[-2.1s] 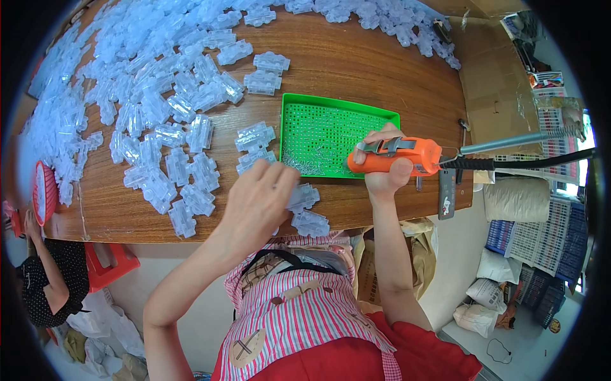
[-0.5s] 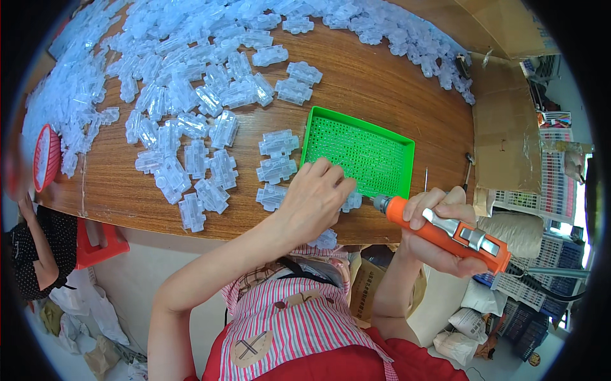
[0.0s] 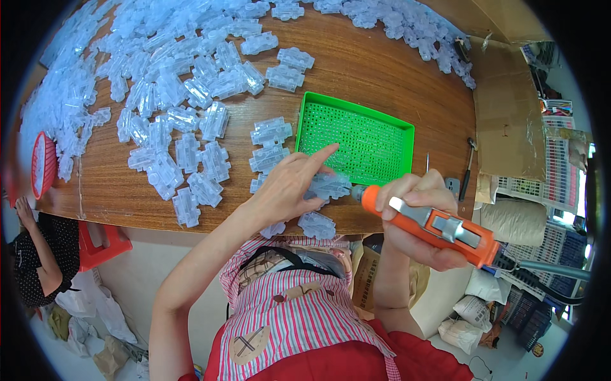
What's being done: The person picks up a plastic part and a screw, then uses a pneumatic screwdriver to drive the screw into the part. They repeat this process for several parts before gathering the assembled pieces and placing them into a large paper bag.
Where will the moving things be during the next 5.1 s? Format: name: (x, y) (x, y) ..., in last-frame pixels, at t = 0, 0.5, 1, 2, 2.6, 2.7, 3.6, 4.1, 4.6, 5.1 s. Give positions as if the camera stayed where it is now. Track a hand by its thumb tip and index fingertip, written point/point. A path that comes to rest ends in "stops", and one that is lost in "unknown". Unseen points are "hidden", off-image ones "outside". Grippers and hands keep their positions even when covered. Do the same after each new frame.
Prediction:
orange power screwdriver: (430, 225) (402, 213) (383, 226) (441, 192) (419, 173) (417, 172) (427, 178) (443, 195) (442, 218) (412, 214)
clear plastic part: (330, 186) (327, 187) (324, 187) (269, 139) stops
clear plastic part: (214, 121) (214, 121) (214, 121) (219, 119) (264, 199) (265, 198) (244, 209) (244, 204) (331, 187) (328, 186)
left hand: (318, 201)/(335, 145) (321, 200)/(332, 152) (321, 201)/(330, 160) (209, 120)/(223, 119) (244, 206)/(250, 196) (242, 205)/(249, 196) (262, 225)/(246, 177) (245, 219)/(236, 182) (325, 200)/(336, 156) (326, 199)/(331, 157)
right hand: (462, 283)/(412, 197) (424, 256)/(378, 187) (375, 278)/(347, 192) (461, 217)/(418, 162) (433, 185)/(393, 151) (430, 184)/(390, 151) (445, 196)/(401, 152) (471, 228)/(424, 167) (474, 270)/(424, 192) (429, 257)/(378, 185)

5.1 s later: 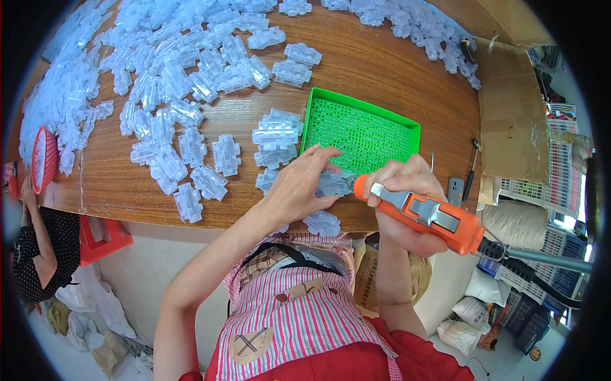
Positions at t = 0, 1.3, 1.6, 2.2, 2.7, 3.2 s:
orange power screwdriver: (420, 212) (426, 170) (424, 170) (450, 218) (414, 228) (408, 216)
left hand: (331, 195)/(337, 153) (331, 203)/(348, 154) (330, 204)/(344, 157) (335, 204)/(339, 162) (337, 204)/(341, 163) (339, 204)/(342, 170)
right hand: (436, 256)/(386, 182) (437, 183)/(401, 148) (440, 184)/(400, 151) (480, 266)/(437, 190) (427, 277)/(382, 200) (420, 263)/(370, 187)

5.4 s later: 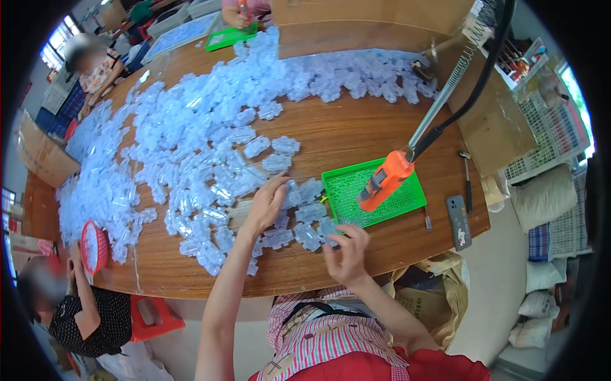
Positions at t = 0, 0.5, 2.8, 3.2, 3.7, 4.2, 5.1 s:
orange power screwdriver: (386, 180) (386, 180) (386, 180) (353, 102) (388, 167) (416, 197) (419, 210)
green screw tray: (372, 193) (372, 191) (384, 228) stops
clear plastic part: (252, 241) (252, 241) (252, 241) (257, 234) (296, 269) (316, 292) (339, 284)
left hand: (285, 187)/(290, 176) (303, 197)/(292, 171) (239, 256)/(228, 242) (269, 243)/(246, 231) (295, 282)/(270, 251) (317, 301)/(313, 275) (348, 294)/(340, 269)
right hand: (328, 243)/(334, 229) (414, 195)/(423, 193) (487, 177)/(477, 115) (342, 96)/(348, 84) (370, 171)/(371, 153) (383, 221)/(380, 210) (393, 225)/(379, 214)

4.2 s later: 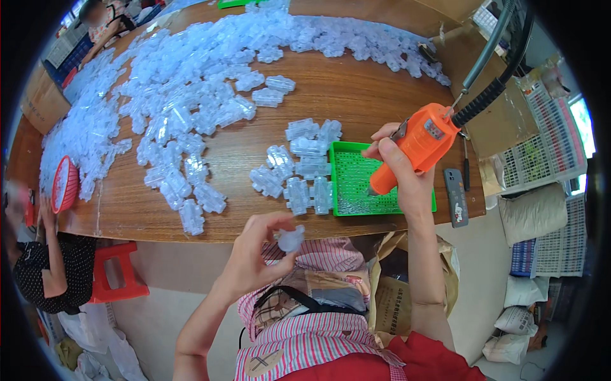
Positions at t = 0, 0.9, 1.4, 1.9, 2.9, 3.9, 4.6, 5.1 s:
orange power screwdriver: (414, 149) (400, 160) (396, 163) (388, 246) (383, 208) (400, 168) (390, 167) (392, 240)
clear plastic part: (289, 238) (318, 239) (317, 241) (321, 242) (294, 237) (270, 211) stops
clear plastic part: (210, 198) (210, 198) (210, 198) (210, 198) (210, 198) (281, 239) (325, 237) (328, 239)
left hand: (290, 255)/(288, 216) (327, 257)/(321, 222) (319, 264)/(310, 220) (324, 255)/(310, 223) (298, 249)/(287, 225) (290, 261)/(266, 212) (321, 252)/(315, 223) (323, 255)/(316, 223)
right hand: (381, 143)/(377, 135) (392, 156)/(373, 153) (393, 160)/(373, 156) (359, 264)/(355, 234) (447, 216)/(389, 180) (409, 163)/(378, 155) (397, 162)/(372, 155) (367, 255)/(356, 225)

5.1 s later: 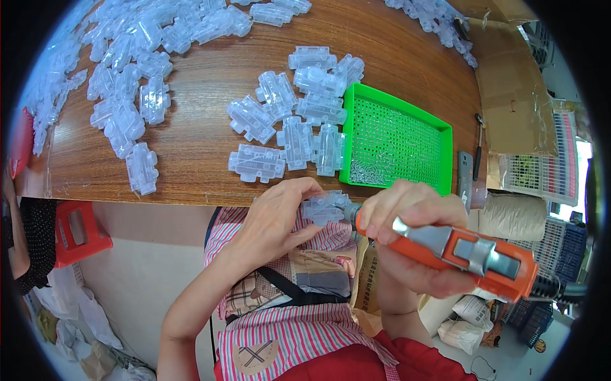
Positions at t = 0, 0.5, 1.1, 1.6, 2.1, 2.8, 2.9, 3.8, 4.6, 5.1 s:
orange power screwdriver: (451, 251) (424, 258) (498, 157) (484, 136) (458, 135) (486, 229) (461, 252) (424, 215) (504, 187) (467, 141)
clear plastic part: (327, 208) (325, 207) (314, 166) (302, 121) stops
clear plastic part: (142, 168) (142, 168) (142, 168) (139, 176) (317, 208) (330, 205) (326, 205) (328, 207) (281, 83) (281, 83)
clear plastic part: (129, 120) (129, 120) (129, 120) (129, 120) (129, 120) (129, 120) (129, 120) (129, 120) (129, 120) (190, 147)
left hand: (317, 226)/(315, 185) (320, 226)/(320, 190) (304, 142)/(304, 100) (147, 188)/(117, 167) (314, 227)/(347, 188) (328, 222)/(328, 173) (325, 224)/(322, 173) (328, 224)/(332, 182) (222, 83)/(213, 62) (199, 192)/(171, 121)
right hand: (419, 269)/(411, 221) (408, 315)/(366, 218) (509, 137)/(476, 111) (482, 112)/(438, 101) (456, 119)/(421, 108) (522, 281)/(477, 191) (493, 301)/(434, 205) (410, 245)/(357, 179) (525, 192)/(485, 155) (468, 127)/(432, 111)

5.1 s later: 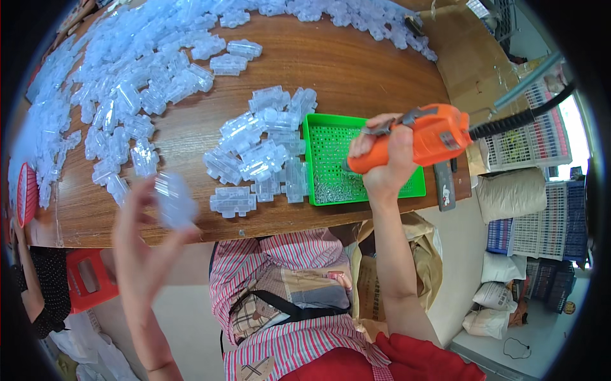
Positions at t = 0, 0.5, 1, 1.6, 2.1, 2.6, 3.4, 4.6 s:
orange power screwdriver: (411, 140) (397, 137) (419, 225) (359, 243) (375, 218) (438, 183) (404, 146) (375, 244)
clear plastic part: (176, 200) (292, 222) (292, 228) (289, 231) (292, 237) (197, 161) stops
clear plastic part: (144, 158) (144, 158) (144, 158) (144, 158) (144, 158) (144, 158) (268, 246) (293, 229)
left hand: (190, 235)/(157, 181) (286, 251)/(283, 201) (291, 248)/(281, 199) (294, 249)/(283, 203) (292, 256)/(289, 216) (204, 183)/(193, 151) (268, 264)/(272, 217) (301, 244)/(280, 204)
right hand: (404, 129)/(373, 122) (387, 122)/(361, 122) (461, 261)/(397, 189) (364, 297)/(310, 224) (420, 251)/(337, 201) (471, 195)/(410, 155) (398, 140)/(365, 130) (333, 253)/(333, 227)

